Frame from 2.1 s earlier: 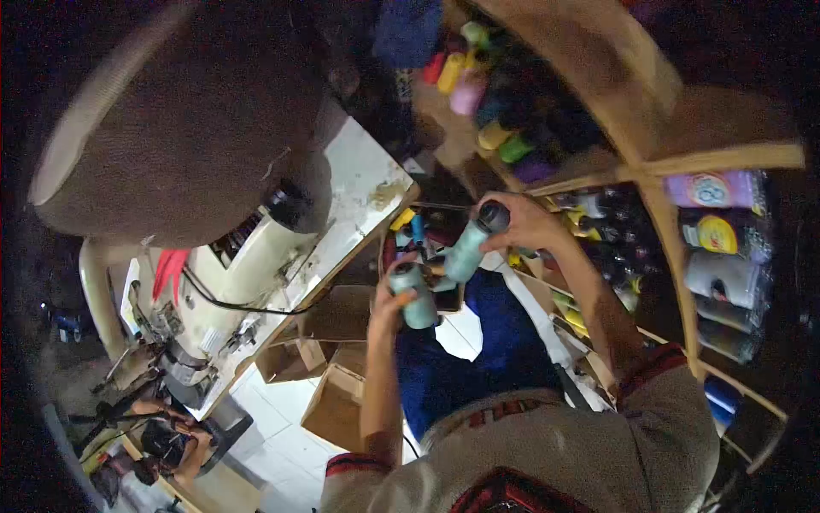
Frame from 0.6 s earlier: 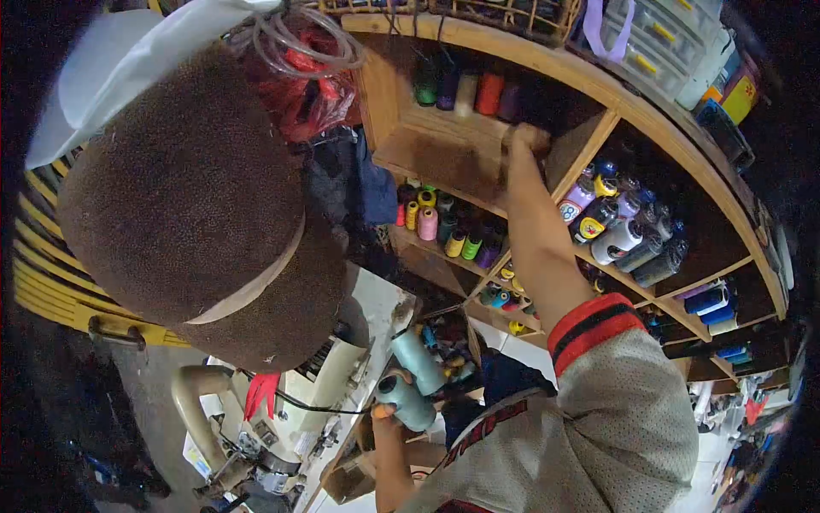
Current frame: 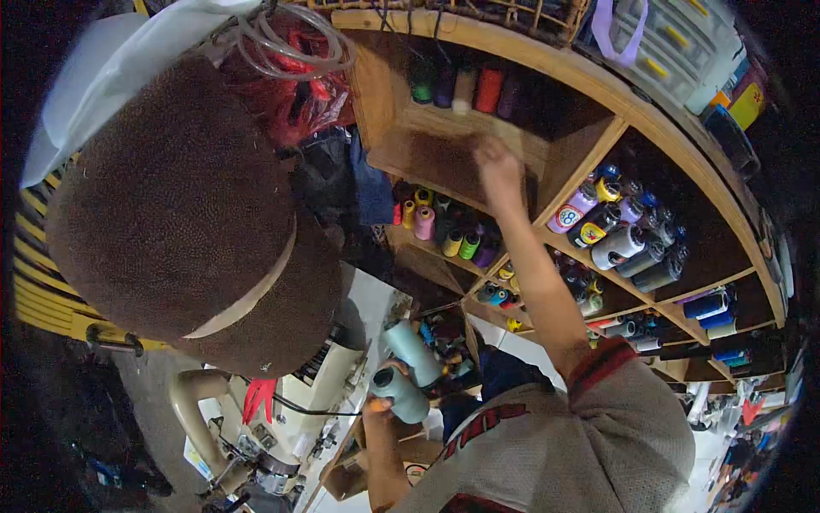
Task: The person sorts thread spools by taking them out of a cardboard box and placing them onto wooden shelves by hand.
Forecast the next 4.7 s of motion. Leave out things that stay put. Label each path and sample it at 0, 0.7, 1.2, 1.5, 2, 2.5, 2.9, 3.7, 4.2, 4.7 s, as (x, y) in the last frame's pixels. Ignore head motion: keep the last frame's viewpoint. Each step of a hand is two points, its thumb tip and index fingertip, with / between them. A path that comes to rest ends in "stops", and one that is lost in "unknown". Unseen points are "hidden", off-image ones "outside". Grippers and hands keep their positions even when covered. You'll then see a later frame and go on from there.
pale teal thread spool: (413, 353) (492, 107) (484, 98) stops
pale teal thread spool: (401, 394) (416, 349) (424, 336) (437, 216) (503, 107) stops
left hand: (388, 405)/(400, 370) (403, 354)/(411, 311) (426, 327)/(419, 300) (460, 210)/(424, 190) (450, 278)/(402, 247) (457, 370)/(434, 347) (442, 378)/(437, 372) (430, 363)/(411, 359) (427, 360)/(405, 355) (436, 367)/(425, 366)
right hand: (475, 148)/(478, 139) (479, 109)/(498, 111) (478, 116)/(491, 122) (454, 258)/(458, 217) (486, 117)/(506, 127) (492, 136)/(511, 124) (476, 353)/(475, 343) (452, 381)/(445, 355) (449, 379)/(446, 367) (464, 348)/(462, 342)

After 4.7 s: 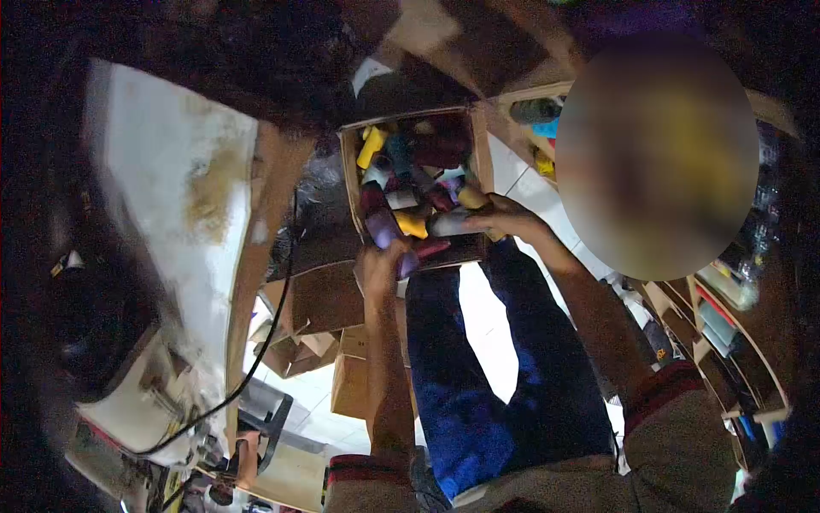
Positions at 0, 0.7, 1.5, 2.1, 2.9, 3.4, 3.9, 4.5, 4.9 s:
gray thread spool: (451, 223) outside hidden outside hidden hidden hidden hidden hidden
lavender thread spool: (388, 239) outside hidden hidden hidden hidden hidden hidden hidden
left hand: (401, 246)/(384, 231) outside unknown

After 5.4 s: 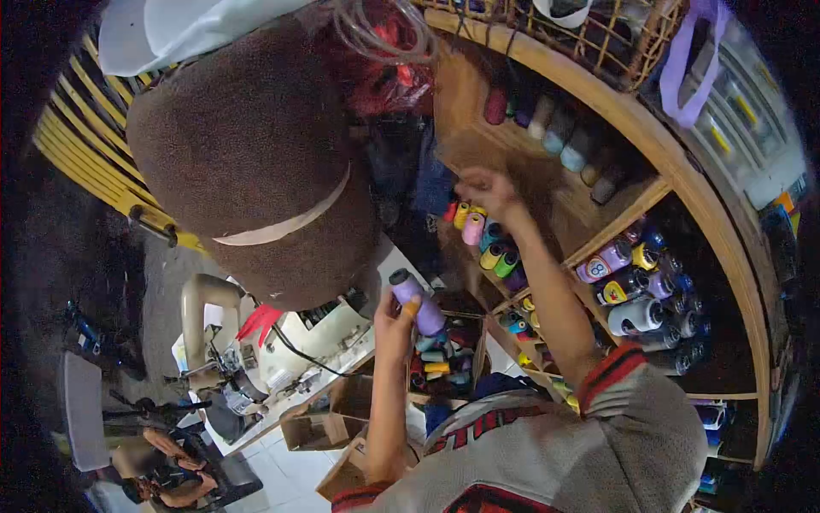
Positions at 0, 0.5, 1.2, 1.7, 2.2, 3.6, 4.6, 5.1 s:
lavender thread spool: (416, 303) (516, 145) (514, 114) stops
maroon thread spool: hidden hidden hidden hidden hidden (473, 374) (461, 338) (535, 203)
large mint thread spool: hidden hidden hidden hidden hidden hidden (451, 373) (407, 362)
purple thread spool: hidden hidden hidden hidden hidden hidden (429, 364) (389, 336)
left hand: (416, 297)/(408, 283) (456, 249)/(418, 220) (420, 346)/(402, 326) (426, 388)/(424, 379) (423, 367)/(415, 359) (430, 367)/(426, 359) (437, 383)/(431, 355) (396, 369)/(421, 332)
right hand: (458, 189)/(460, 178) (501, 165)/(512, 154) (506, 124)/(517, 128) (467, 380)/(468, 377) (451, 375)/(451, 365) (477, 391)/(474, 377) (451, 369)/(451, 349) (526, 217)/(545, 212)

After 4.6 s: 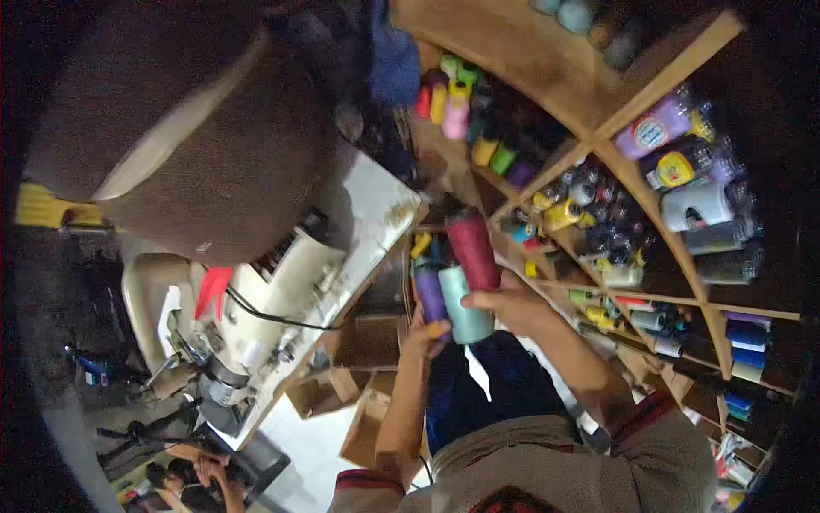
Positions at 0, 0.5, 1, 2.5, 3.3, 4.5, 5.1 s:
maroon thread spool: (473, 251) (559, 28) outside outside stops
large mint thread spool: (465, 305) (406, 278) (389, 240) outside outside stops
bright red thread spool: hidden (456, 279) (432, 239) (413, 239) (428, 177) (573, 10) (573, 10)
purple thread spool: (430, 295) (362, 265) (348, 241) (370, 251) (382, 187) (470, 58) (611, 29)
left hand: (446, 321)/(431, 282) (380, 322)/(411, 253) (370, 280)/(381, 246) (407, 266)/(370, 217) (430, 200)/(388, 150) (497, 85)/(448, 25) (610, 36)/(596, 6)
right hand: (465, 300)/(459, 270) (552, 42)/(571, 49) outside outside/(571, 4) (463, 214)/(454, 159) (494, 119)/(507, 72) (598, 151)/(602, 130)

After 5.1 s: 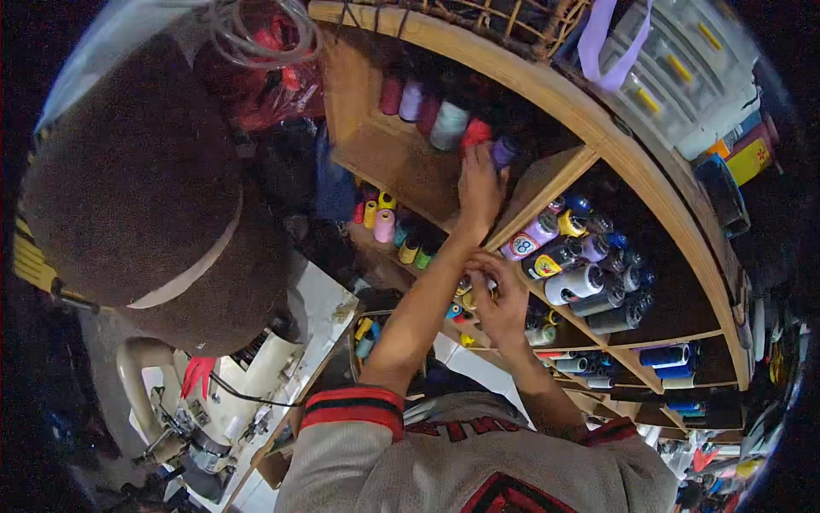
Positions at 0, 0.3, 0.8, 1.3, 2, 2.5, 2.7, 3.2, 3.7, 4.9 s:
gray-green thread spool: hidden hidden hidden hidden (393, 340) (392, 335) (392, 327) (393, 327) (403, 353) (458, 186)
maroon thread spool: hidden hidden hidden hidden hidden hidden hidden hidden (394, 369) (324, 400)
yellow thread spool: hidden hidden hidden (367, 324) (368, 322) (369, 329) (371, 332) (377, 338) (383, 346) (308, 356)
pale teal thread spool: hidden hidden hidden (367, 339) hidden hidden hidden (389, 359) (387, 380) (362, 423)
left hand: (499, 165)/(489, 143) (489, 166)/(484, 153) (399, 232)/(389, 224) (372, 367)/(368, 358) (374, 337)/(367, 323) (377, 347)/(364, 328) (378, 354)/(365, 340) (389, 348)/(379, 342) (382, 373)/(384, 367) (311, 423)/(333, 355)
right hand: (475, 274)/(478, 259) (478, 273)/(478, 262) (440, 310)/(435, 302) (397, 356)/(396, 346) (397, 347)/(399, 331) (395, 336)/(394, 319) (389, 329)/(392, 315) (391, 338)/(391, 324) (400, 363)/(394, 351) (443, 186)/(483, 157)

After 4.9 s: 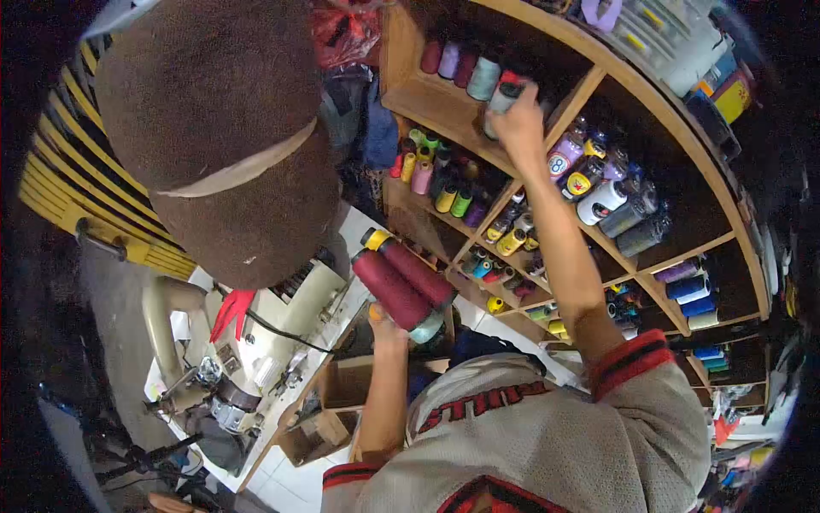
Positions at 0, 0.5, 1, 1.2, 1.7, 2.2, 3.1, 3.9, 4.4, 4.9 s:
gray-green thread spool: (504, 106) (536, 112) (529, 114) (529, 114) (529, 114) hidden hidden hidden hidden hidden
maroon thread spool: (416, 271) (390, 271) (398, 257) (414, 248) (447, 251) (501, 133) hidden (528, 126) stops
maroon thread spool: (391, 290) (356, 284) (365, 269) (382, 259) (415, 258) (416, 245) (437, 245) (519, 99) (516, 108) (516, 106)
yellow thread spool: (378, 241) (345, 242) (353, 227) (371, 218) (400, 218) (420, 224) (412, 213) (428, 231) (419, 243) (431, 238)
pale teal thread spool: (424, 326) (395, 321) (398, 308) (405, 298) (423, 295) (419, 285) (431, 282) (436, 279) (429, 289) (436, 288)
left hand: (378, 310)/(399, 248) (346, 307)/(370, 252) (356, 288)/(379, 239) (375, 279)/(398, 229) (400, 278)/(418, 241) (391, 276)/(418, 218) (411, 273)/(434, 225) (422, 268)/(430, 227) (416, 279)/(421, 236) (431, 278)/(433, 229)
right hand: (492, 106)/(521, 85) (529, 75)/(533, 73) (500, 87)/(510, 78) (412, 214)/(417, 189) (423, 237)/(427, 218) (495, 107)/(508, 84) (466, 154)/(476, 132) (519, 71)/(521, 62) (515, 77)/(521, 67) (440, 206)/(427, 181)

